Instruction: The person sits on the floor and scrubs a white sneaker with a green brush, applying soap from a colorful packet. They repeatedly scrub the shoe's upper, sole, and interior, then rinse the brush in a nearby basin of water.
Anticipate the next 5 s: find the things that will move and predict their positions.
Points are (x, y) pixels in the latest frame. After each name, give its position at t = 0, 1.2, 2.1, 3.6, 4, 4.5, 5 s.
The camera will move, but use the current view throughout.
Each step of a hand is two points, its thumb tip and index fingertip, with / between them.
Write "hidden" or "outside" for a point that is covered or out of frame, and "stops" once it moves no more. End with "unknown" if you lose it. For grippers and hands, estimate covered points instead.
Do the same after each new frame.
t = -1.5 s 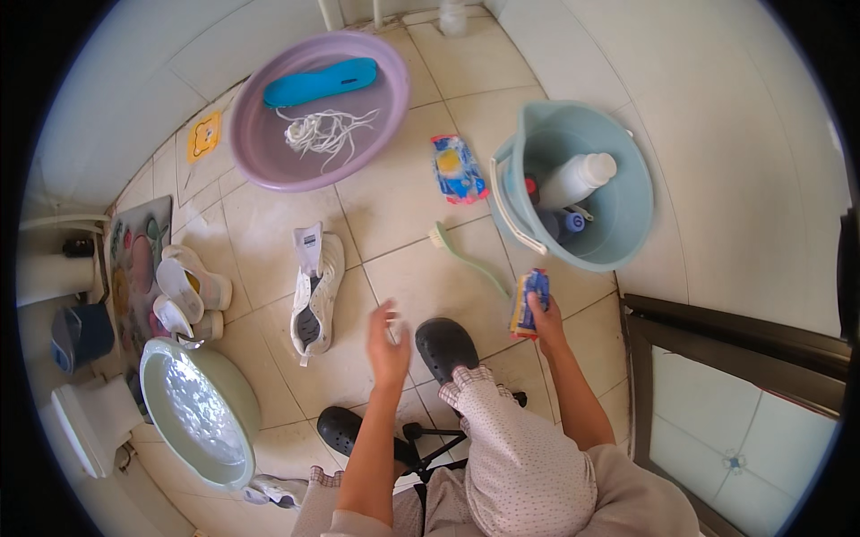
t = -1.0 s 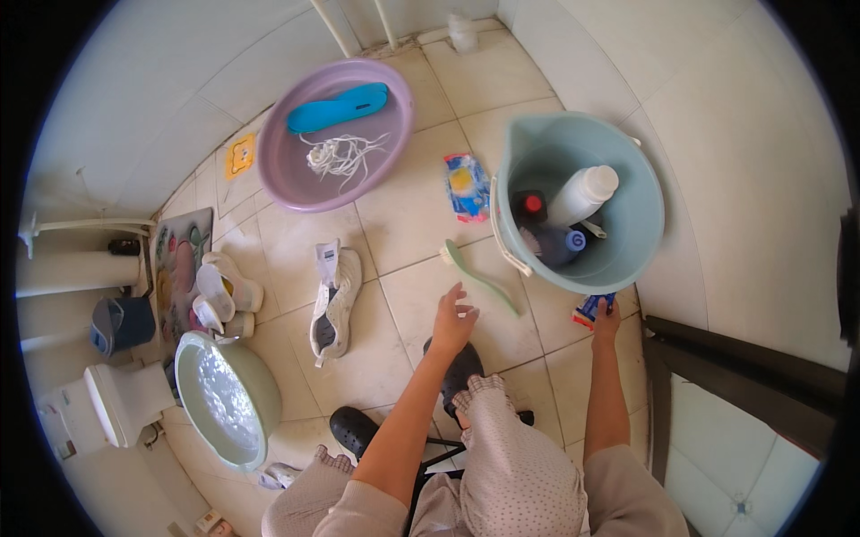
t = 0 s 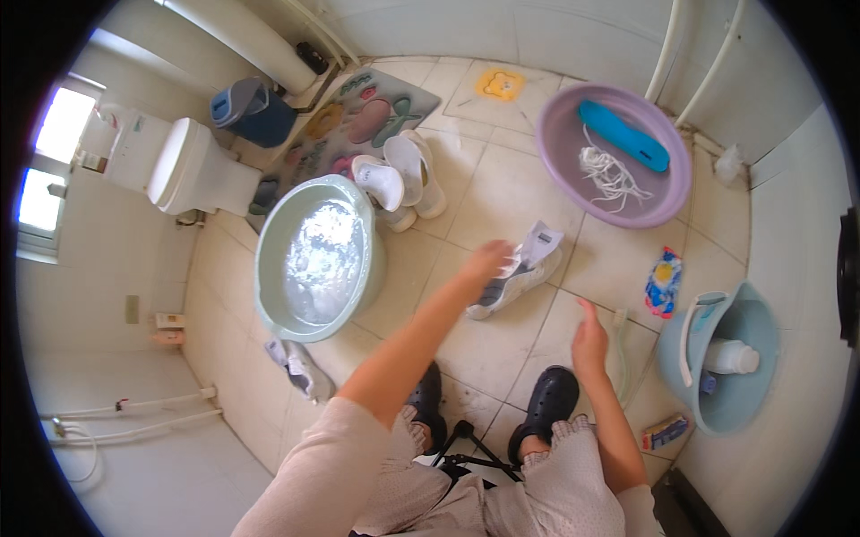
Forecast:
green scrub brush: (621, 349) (621, 349) (621, 349) (444, 347) (452, 330) (436, 347) (434, 356)
colorful packet with yellow soap: (662, 283) (662, 282) (586, 320) (444, 284) (482, 308) (465, 317) (453, 321)
left hand: (508, 244)/(510, 248) (566, 283)/(573, 287) (572, 280)/(597, 293) (396, 281)/(440, 266) (437, 295)/(469, 284) (424, 304)/(449, 291) (413, 308)/(442, 299)
right hand: (583, 323)/(581, 299) (652, 278)/(664, 267) (581, 353)/(590, 339) (487, 390)/(476, 363) (480, 372)/(471, 345) (460, 390)/(454, 367) (455, 385)/(449, 368)

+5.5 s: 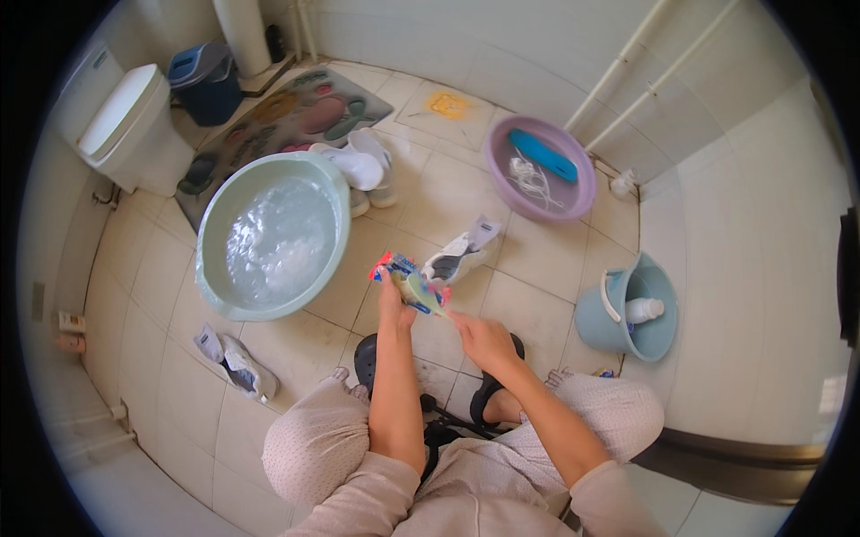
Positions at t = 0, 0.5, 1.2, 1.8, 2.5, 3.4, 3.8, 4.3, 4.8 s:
green scrub brush: (433, 303) (416, 278) (424, 281) (430, 277) (431, 288) (455, 287) (454, 298) (447, 275) (452, 287)
colorful packet with yellow soap: (410, 283) (426, 275) (425, 276) (429, 271) (413, 258) (435, 267) (433, 265) (437, 263) (448, 270)
left hand: (377, 267)/(402, 257) (388, 260)/(416, 252) (384, 260)/(407, 253) (391, 262)/(415, 251) (387, 246)/(412, 237) (398, 260)/(422, 253) (412, 253)/(442, 247) (410, 258)/(438, 248) (422, 269)/(448, 255)
right hand: (461, 323)/(450, 311) (440, 311)/(431, 298) (444, 314)/(435, 298) (453, 309)/(448, 293) (463, 314)/(455, 298) (480, 317)/(475, 301) (481, 329)/(475, 312) (469, 312)/(461, 288) (476, 323)/(470, 304)

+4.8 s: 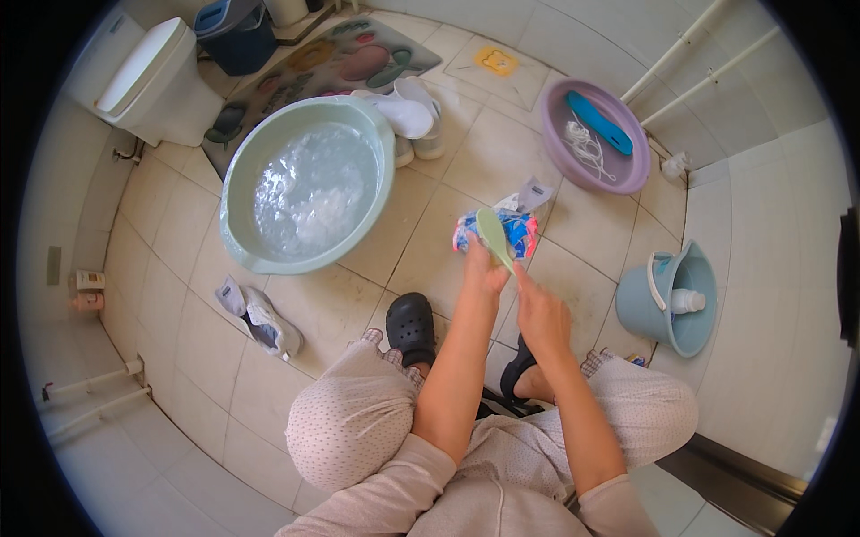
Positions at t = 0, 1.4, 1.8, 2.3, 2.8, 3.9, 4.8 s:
green scrub brush: (501, 251) (506, 265) (501, 270) (500, 245) (507, 253) (523, 248) (515, 248)
left hand: (468, 228)/(497, 217) (473, 217)/(499, 221) (461, 228)/(487, 221) (469, 226)/(496, 218) (462, 228)/(490, 221) (473, 219)/(501, 212) (478, 213)/(494, 204)
right hand: (525, 292)/(521, 271) (530, 299)/(524, 278) (521, 299)/(515, 276) (522, 283)/(515, 262) (529, 289)/(522, 273) (539, 284)/(533, 264) (536, 275)/(531, 257)

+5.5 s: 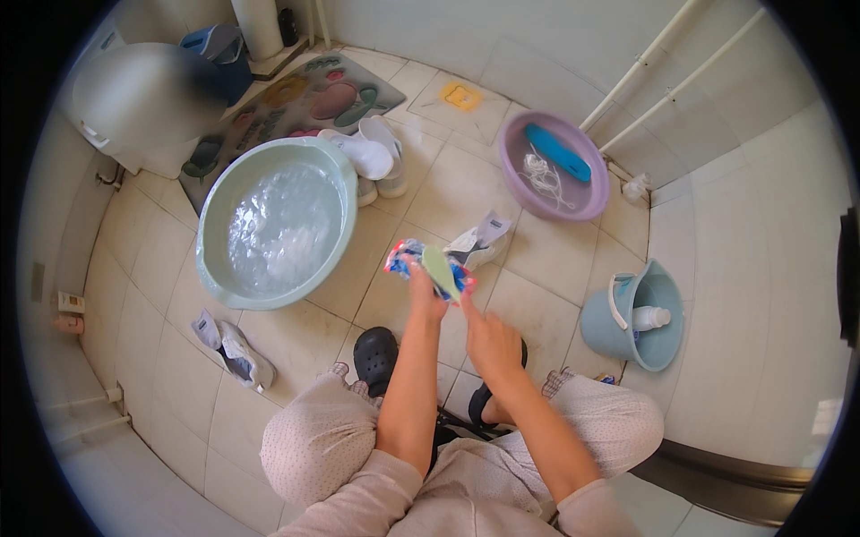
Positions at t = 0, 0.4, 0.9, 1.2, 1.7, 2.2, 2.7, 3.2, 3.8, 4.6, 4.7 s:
green scrub brush: (449, 285) (462, 293) (544, 268) (578, 284) (575, 276) (494, 276) (471, 273) (450, 271) (441, 287) (463, 264) (462, 262)
colorful packet with yellow soap: (429, 270) (435, 275) (484, 266) (534, 285) (557, 295) stops
white sneaker with grey lining: (477, 243) (477, 243) (477, 243) (477, 243) (477, 243) (463, 252) (446, 266) (448, 263) (441, 263) (450, 259) (449, 257)
left hand: (405, 253)/(441, 252) (418, 257)/(440, 255) (474, 240)/(497, 254) (533, 271)/(543, 281) (532, 281)/(532, 262) (441, 264)/(443, 246) (430, 292)/(430, 269) (431, 297)/(429, 266) (427, 293)/(422, 261) (438, 286)/(441, 261) (454, 303)/(456, 284)
right hand: (474, 327)/(467, 302) (490, 322)/(478, 303) (554, 304)/(550, 289) (582, 312)/(582, 301) (581, 302)/(580, 292) (517, 302)/(510, 293) (455, 288)/(451, 281) (453, 278)/(451, 270) (455, 305)/(450, 294) (471, 285)/(466, 270) (470, 287)/(466, 270)

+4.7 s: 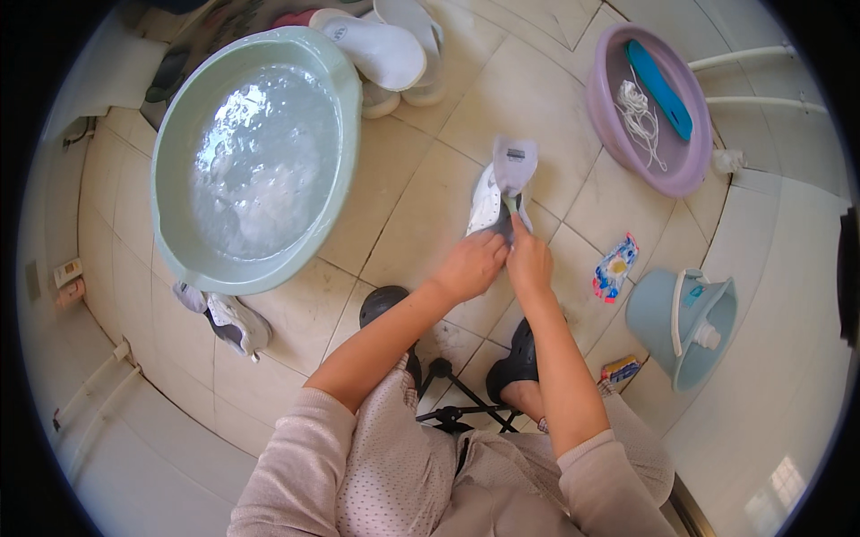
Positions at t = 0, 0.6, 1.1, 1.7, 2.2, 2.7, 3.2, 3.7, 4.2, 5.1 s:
green scrub brush: (512, 207) (523, 207) (515, 212) (513, 210) (519, 215) (510, 205) (502, 193) (496, 201) (496, 196) (536, 219)
white sneaker with grey lining: (499, 208) (499, 209) (496, 210) (496, 204) (500, 202) (508, 191) (495, 187) (495, 186) (486, 186) (509, 205)
left hand: (495, 266)/(501, 240) (497, 270)/(500, 249) (501, 267)/(504, 247) (504, 271)/(511, 245) (499, 274)/(506, 245) (478, 231)/(471, 191) (476, 229)/(467, 189) (471, 229)/(461, 187) (478, 230)/(453, 192) (479, 233)/(479, 199)
right hand: (517, 244)/(516, 218) (523, 245)/(528, 216) (523, 254)/(523, 223) (517, 231)/(522, 222) (524, 250)/(527, 234) (505, 234)/(511, 212) (510, 221)/(510, 198) (498, 220)/(507, 206) (492, 217)/(496, 224) (535, 248)/(531, 269)

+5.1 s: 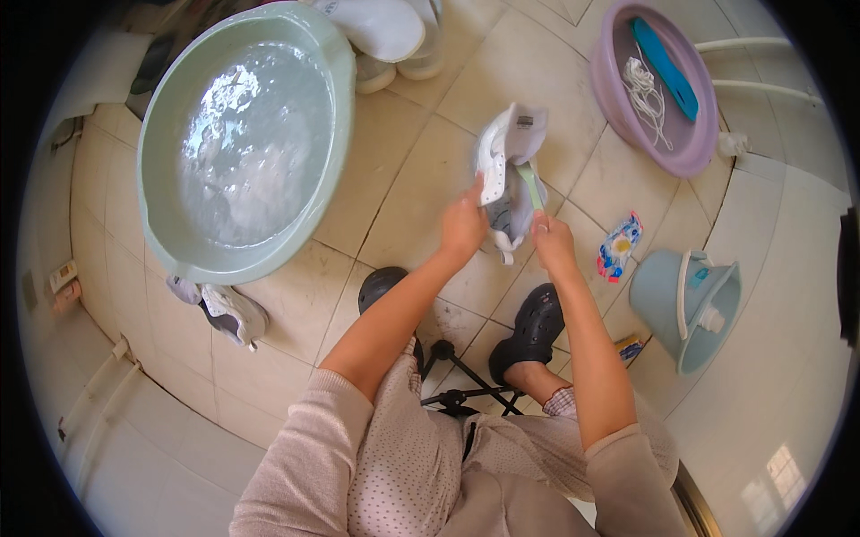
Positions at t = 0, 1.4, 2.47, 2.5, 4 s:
green scrub brush: (535, 195) (495, 207) (481, 184) (482, 184) (476, 154)
white sneaker with grey lining: (508, 180) (497, 207) (463, 163) (464, 163) (463, 141)
left hand: (475, 210)/(475, 174) (454, 215)/(469, 161) (478, 233)/(488, 204) (483, 236)/(494, 206) (485, 218)/(492, 193)
right hand: (534, 224)/(531, 246) (534, 227)/(528, 222) (503, 216)/(497, 205) (505, 217)/(498, 205) (502, 196)/(498, 167)

